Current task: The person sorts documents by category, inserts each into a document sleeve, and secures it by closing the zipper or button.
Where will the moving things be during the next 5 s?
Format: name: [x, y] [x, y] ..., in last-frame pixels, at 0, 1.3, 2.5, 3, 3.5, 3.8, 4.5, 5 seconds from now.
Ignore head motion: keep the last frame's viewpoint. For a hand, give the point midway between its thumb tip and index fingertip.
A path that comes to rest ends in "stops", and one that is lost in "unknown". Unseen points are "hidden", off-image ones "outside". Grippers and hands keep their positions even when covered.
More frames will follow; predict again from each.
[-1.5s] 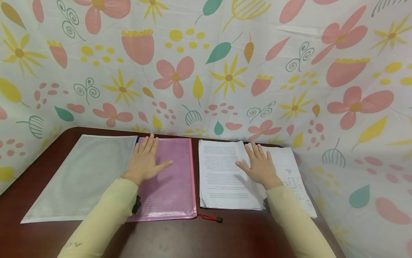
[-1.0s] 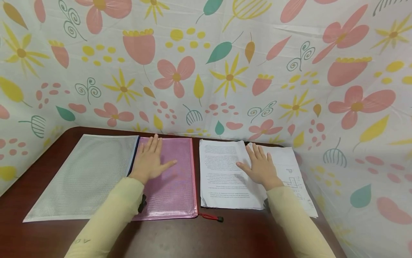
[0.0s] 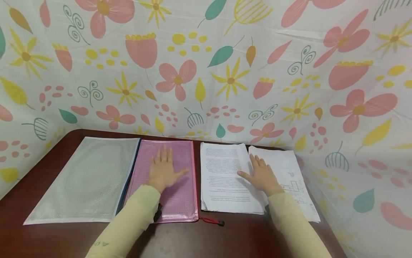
printed text document: [229, 178] [227, 176] [229, 169] [232, 168] [231, 172] [229, 175] [226, 165] [224, 165]
left hand: [186, 158] [198, 174] stops
right hand: [252, 163] [258, 175] [260, 172] [264, 170] [262, 172] [258, 172] [257, 168] [256, 168]

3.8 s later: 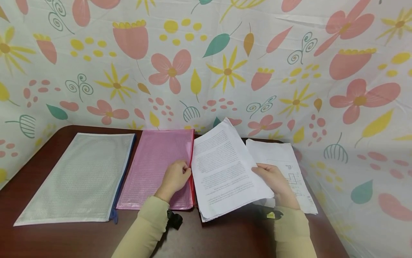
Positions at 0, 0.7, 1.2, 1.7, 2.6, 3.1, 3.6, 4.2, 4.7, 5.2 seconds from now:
printed text document: [227, 170] [223, 161] [222, 160] [219, 158] [217, 164] [216, 163] [212, 163] [205, 164] [202, 164] [198, 164]
right hand: [257, 167] [255, 163] [254, 162] [250, 162] [248, 165] [248, 163] [244, 165] [237, 166] [233, 166] [230, 166]

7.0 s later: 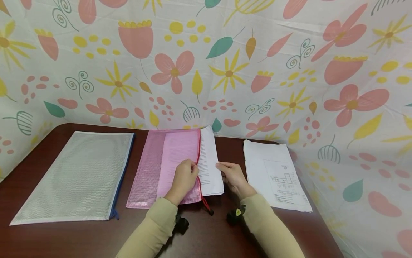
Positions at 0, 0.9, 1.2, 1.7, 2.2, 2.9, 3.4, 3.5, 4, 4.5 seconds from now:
pink mesh zipper sleeve: [167, 167] [173, 167] [176, 166] [181, 166] stops
left hand: [203, 168] [207, 168] [211, 167] [215, 166] [215, 167] [216, 185] stops
right hand: [222, 164] [217, 162] [216, 162] [216, 164] [217, 176] [224, 207] [220, 202] [220, 202] [219, 196] [218, 186]

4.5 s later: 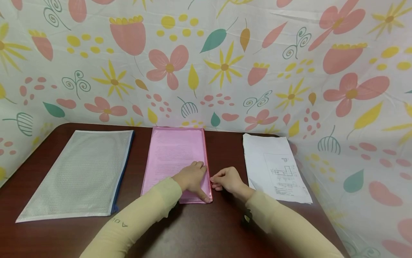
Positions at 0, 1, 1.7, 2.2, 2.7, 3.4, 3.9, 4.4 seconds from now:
pink mesh zipper sleeve: [178, 163] hidden [184, 165] [185, 167] [189, 167] [190, 164] [190, 166] [192, 168]
right hand: [217, 181] [218, 169] [221, 160] [222, 154] [226, 145] [230, 125] [231, 133] [235, 144]

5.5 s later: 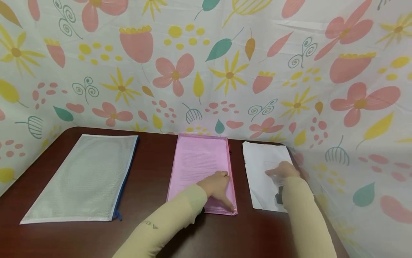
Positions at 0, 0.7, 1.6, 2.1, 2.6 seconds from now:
left hand: [239, 191] [208, 165] [159, 154] [135, 170] [135, 165]

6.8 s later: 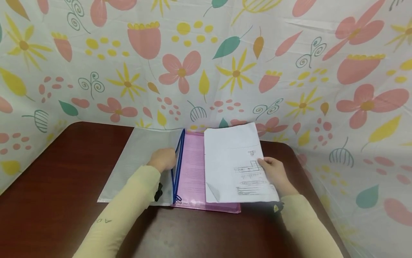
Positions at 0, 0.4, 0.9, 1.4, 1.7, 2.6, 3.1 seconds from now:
white mesh sleeve with blue zipper: [144, 163] [156, 164] stops
document with technical drawing: [237, 163] [225, 168] [216, 161] [214, 161] [213, 161] [209, 160] [207, 160]
left hand: [180, 160] [189, 159] [195, 155] [197, 171] [199, 178] [197, 169] [193, 166]
right hand: [266, 159] [254, 161] [245, 154] [244, 153] [242, 152] [240, 155] [238, 155]

